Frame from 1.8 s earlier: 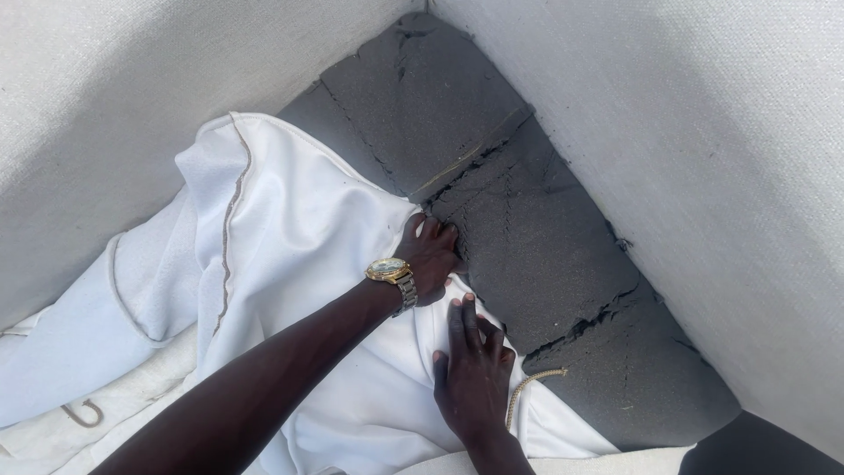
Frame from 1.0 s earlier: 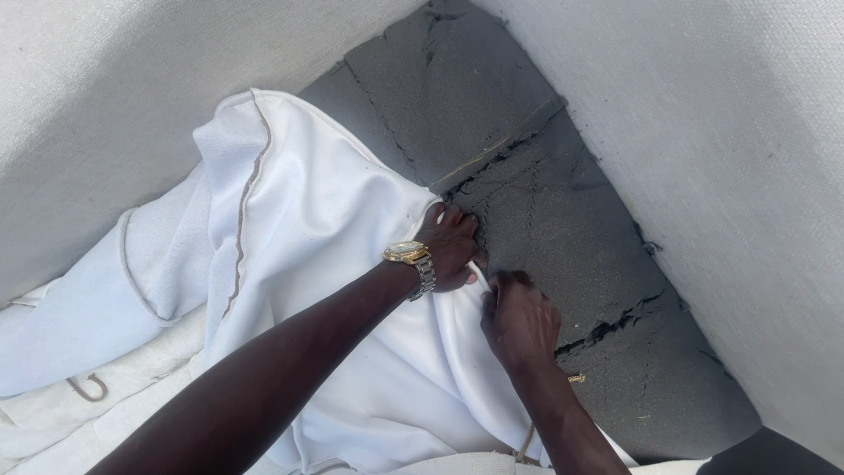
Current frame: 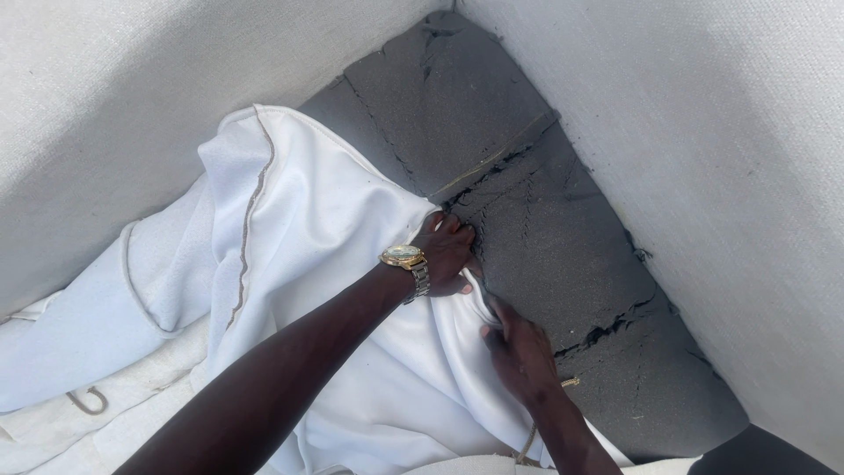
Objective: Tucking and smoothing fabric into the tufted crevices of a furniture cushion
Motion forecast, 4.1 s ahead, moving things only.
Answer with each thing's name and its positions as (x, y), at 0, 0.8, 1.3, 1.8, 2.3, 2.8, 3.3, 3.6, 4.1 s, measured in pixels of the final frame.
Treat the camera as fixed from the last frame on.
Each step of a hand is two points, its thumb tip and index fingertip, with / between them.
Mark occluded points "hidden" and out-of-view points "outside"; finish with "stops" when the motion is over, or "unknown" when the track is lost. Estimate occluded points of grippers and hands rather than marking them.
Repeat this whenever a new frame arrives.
white upholstery fabric cover: (343, 277) (357, 327) (373, 337) (368, 278) (357, 278) (326, 282) (355, 309) (329, 274) (362, 318)
left hand: (467, 292)/(477, 278) (470, 274)/(457, 275) (464, 255)/(452, 266) (456, 262)/(458, 267) (467, 265)/(469, 271) (443, 233)/(448, 232) (449, 239)/(445, 234) (456, 228)/(456, 226) (444, 223)/(468, 222)
right hand: (481, 329)/(484, 298) (484, 311)/(482, 305) (495, 328)/(503, 311) (475, 360)/(498, 305) (465, 341)/(468, 334) (451, 327)/(463, 272) (444, 324)/(447, 290) (435, 305)/(440, 286) (433, 270)/(427, 269)

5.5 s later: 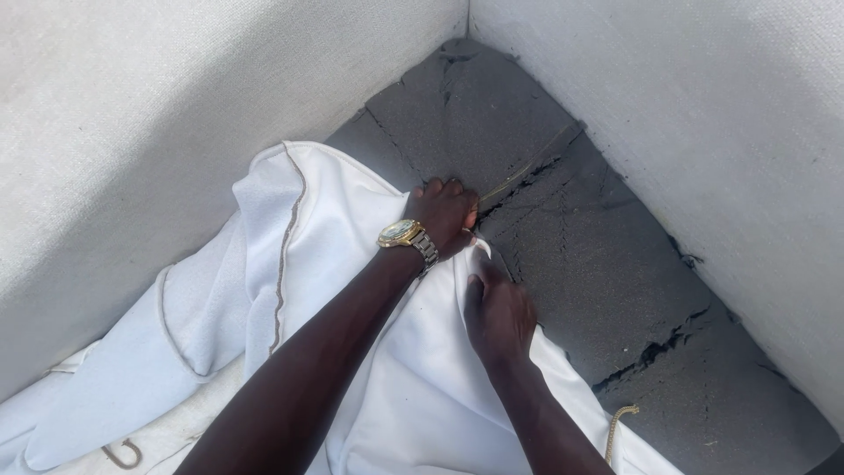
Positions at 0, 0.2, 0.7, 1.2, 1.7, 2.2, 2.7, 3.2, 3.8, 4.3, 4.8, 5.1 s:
white upholstery fabric cover: (389, 343) (393, 337) (405, 340) (399, 338) (391, 340) (392, 345) (389, 347) (393, 348) (393, 344) (398, 342) (403, 351) (420, 349)
left hand: (467, 240)/(466, 221) (468, 238)/(465, 224) (476, 225)/(466, 213) (483, 224)/(470, 205) (475, 248)/(465, 204) (474, 246)/(465, 206) (473, 246)/(465, 207) (471, 247)/(462, 206) (471, 244)/(463, 206) (472, 245)/(463, 204) (472, 248)/(461, 205) (467, 250)/(456, 211)
right hand: (472, 276)/(472, 265) (475, 291)/(480, 264) (470, 285)/(469, 274) (457, 279)/(448, 289) (476, 317)/(485, 281) (513, 358)/(522, 312) (505, 354)/(525, 302) (519, 379)/(534, 317) (543, 448)/(570, 376) (556, 408)/(552, 369) (514, 470)/(498, 437) (663, 400)/(632, 354)

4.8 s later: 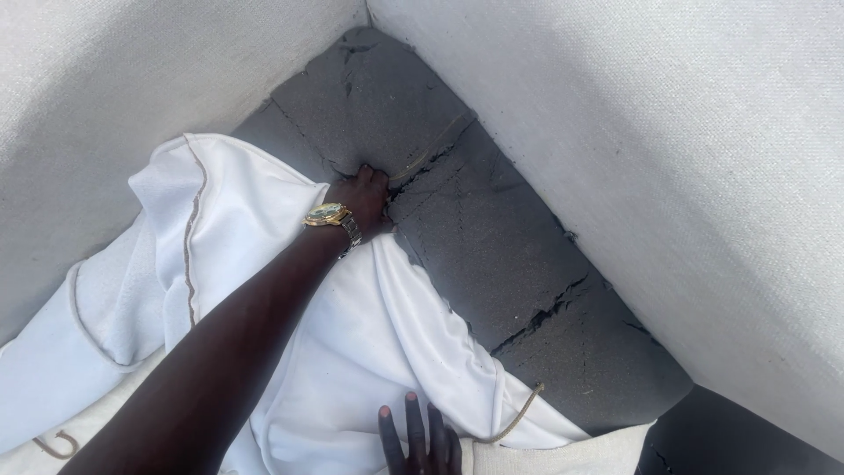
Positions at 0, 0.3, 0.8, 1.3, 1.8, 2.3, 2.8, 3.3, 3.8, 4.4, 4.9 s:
white upholstery fabric cover: (323, 330) (340, 327) (385, 353) (350, 340) (364, 300) (351, 272) (352, 261) (361, 270) (361, 264) (354, 271) (355, 271)
left hand: (393, 231)/(381, 189) (388, 233)/(377, 196) (400, 391)/(398, 377) (423, 333)/(398, 277) (451, 193)/(477, 135) (349, 203)/(322, 189) (377, 185)/(336, 145) (380, 189)/(337, 179) (379, 187)/(342, 175) (382, 186)/(341, 197) (380, 185)/(341, 195)
right hand: (407, 427)/(394, 401) (533, 360)/(508, 323) outside/(497, 463) (450, 410)/(463, 349) (408, 348)/(426, 286) (422, 370)/(434, 305) (403, 341)/(415, 285) (385, 306)/(390, 248) (382, 312)/(395, 255) (412, 363)/(439, 309) (448, 383)/(470, 367)

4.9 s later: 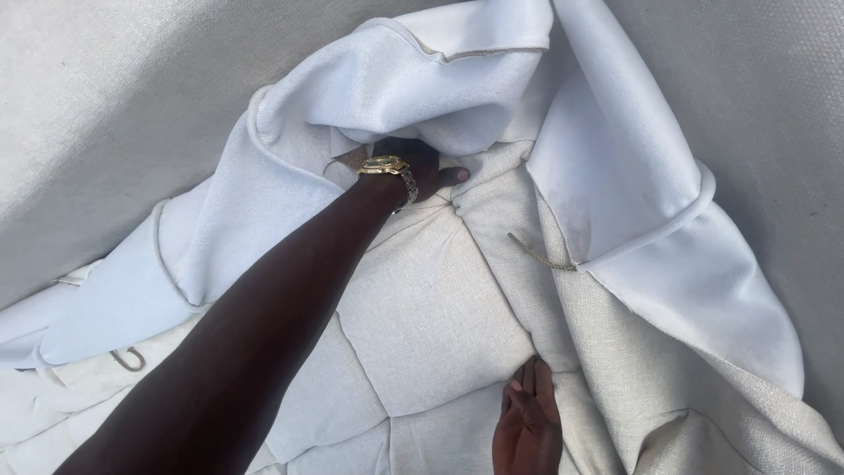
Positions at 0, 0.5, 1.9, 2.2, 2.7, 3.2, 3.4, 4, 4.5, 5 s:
white upholstery fabric cover: (429, 257) (425, 254) (375, 230) (348, 218) (282, 356) (350, 345) (364, 339) (347, 361) (358, 358) (374, 355)
left hand: (473, 173)/(425, 174) (472, 167)/(422, 184) (353, 223)/(342, 225) (356, 234)/(345, 227) (231, 415)/(165, 349) (405, 436)/(404, 428) (415, 431)/(428, 416) (300, 317)/(296, 301) (318, 297)/(307, 278) (356, 272)/(369, 261)
right hand: (510, 391)/(533, 378) (492, 385)/(516, 344) (413, 248)/(412, 221) (388, 182)/(364, 120) (407, 339)/(376, 303) (404, 278)/(396, 242) (384, 295)/(372, 291) (396, 321)/(368, 309) (381, 296)/(372, 292) (418, 222)/(410, 208)

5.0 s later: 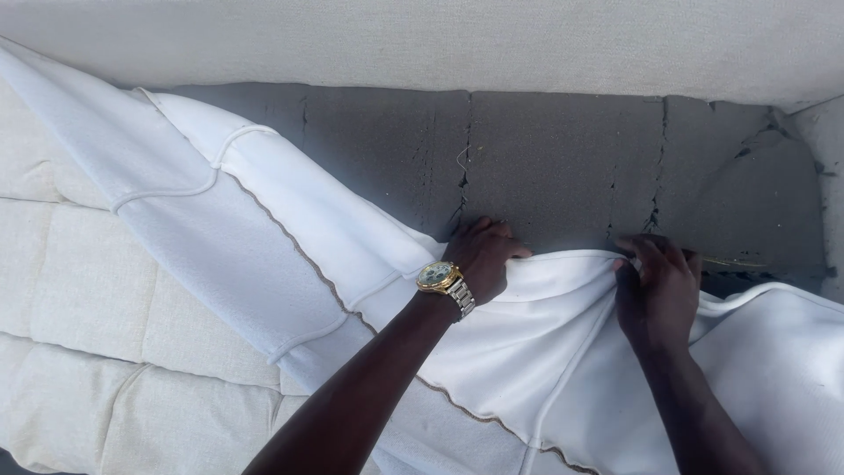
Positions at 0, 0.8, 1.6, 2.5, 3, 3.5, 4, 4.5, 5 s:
white upholstery fabric cover: (475, 350) (471, 340) (500, 351) (465, 327) (464, 321) (474, 326) (457, 334) (448, 330) (432, 324)
left hand: (503, 263)/(522, 261) (578, 266)/(575, 265) (576, 252)/(572, 253) (563, 272)/(589, 245) (589, 241)/(582, 252) (585, 243)/(580, 254) (583, 259)/(582, 256) (527, 290)/(534, 276) (540, 269)/(535, 263)
right hand: (619, 259)/(618, 243) (611, 270)/(607, 260) (610, 250)/(607, 248) (597, 304)/(594, 262) (635, 290)/(624, 270) (622, 304)/(613, 267) (610, 312)/(615, 312) (618, 319)/(611, 269) (619, 318)/(613, 272)

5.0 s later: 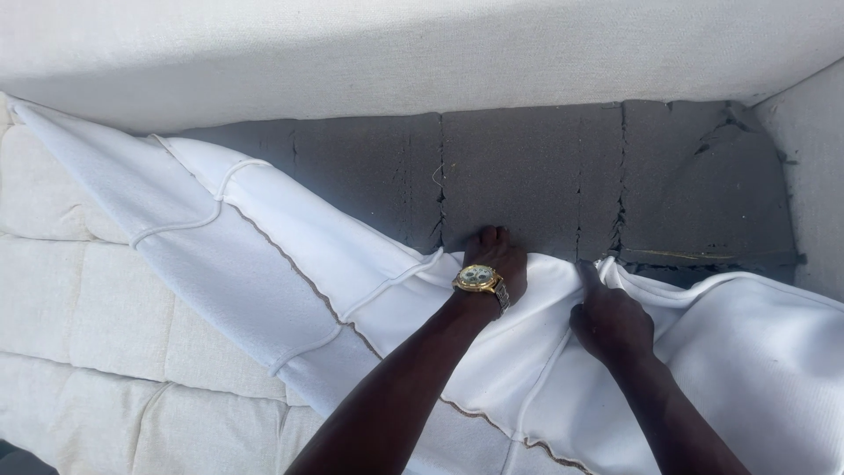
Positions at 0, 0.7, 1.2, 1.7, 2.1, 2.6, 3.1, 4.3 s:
white upholstery fabric cover: (415, 330) (453, 347) (440, 336) (441, 332) (435, 325) stops
left hand: (516, 272)/(513, 267) (463, 253)/(457, 257) (484, 242)/(475, 173) (470, 227)/(475, 173) (473, 233)/(471, 171) (474, 239)/(471, 173) (464, 222)/(471, 174) (471, 211)/(466, 175)
right hand: (584, 314)/(580, 271) (519, 304)/(505, 274) (491, 312)/(481, 264) (484, 235)/(490, 246) (479, 261)/(468, 265) (485, 259)/(482, 267) (478, 255)/(483, 264) (467, 252)/(465, 247)

